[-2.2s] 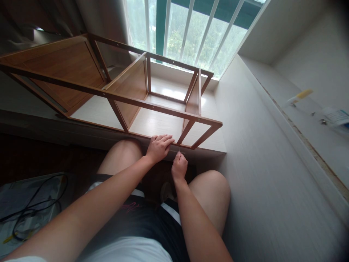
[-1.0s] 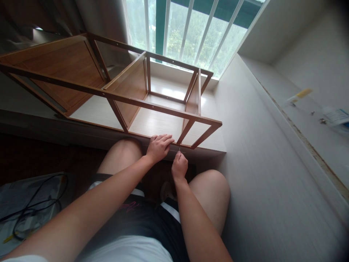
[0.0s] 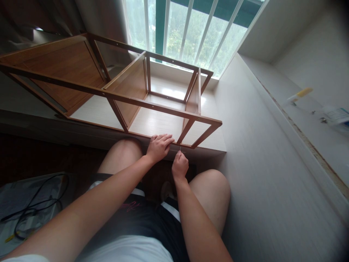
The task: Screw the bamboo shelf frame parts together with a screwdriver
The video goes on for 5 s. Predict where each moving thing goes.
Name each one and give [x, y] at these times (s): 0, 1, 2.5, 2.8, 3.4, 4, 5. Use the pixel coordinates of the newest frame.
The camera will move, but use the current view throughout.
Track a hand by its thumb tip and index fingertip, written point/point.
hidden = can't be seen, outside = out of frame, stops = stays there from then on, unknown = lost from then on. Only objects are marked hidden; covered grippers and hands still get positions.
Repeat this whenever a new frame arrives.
right hand: [180, 152]/[175, 156] [181, 151]/[180, 159] [180, 150]/[176, 159] [180, 151]/[179, 159] [182, 151]/[179, 159] [181, 151]/[176, 159] [181, 151]/[183, 160]

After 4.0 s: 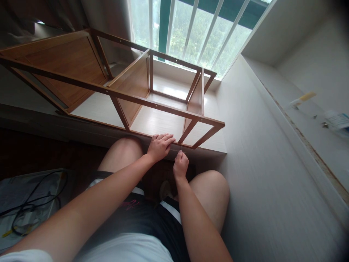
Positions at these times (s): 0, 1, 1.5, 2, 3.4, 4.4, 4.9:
right hand: [181, 151]/[176, 159] [182, 151]/[183, 160] [181, 151]/[178, 160] [181, 152]/[176, 160] [182, 151]/[183, 161] [181, 151]/[177, 160] [181, 151]/[176, 160]

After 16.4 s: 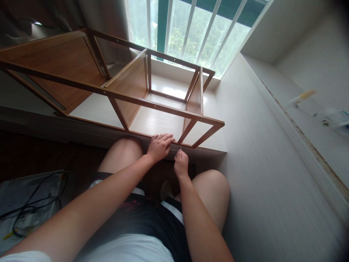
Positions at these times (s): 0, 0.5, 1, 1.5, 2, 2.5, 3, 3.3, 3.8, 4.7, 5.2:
small metal hex key screwdriver: [181, 148] [180, 148] [179, 149] [179, 151] [245, 115] [203, 121] [198, 123] stops
right hand: [180, 150]/[175, 158] [180, 150]/[177, 157] [179, 150]/[174, 156] [179, 153]/[175, 162] [240, 123]/[228, 118] [203, 126]/[197, 139] [199, 126]/[192, 139] [199, 126]/[193, 141] [199, 126]/[191, 140] [198, 124]/[191, 136] [198, 124]/[188, 136]

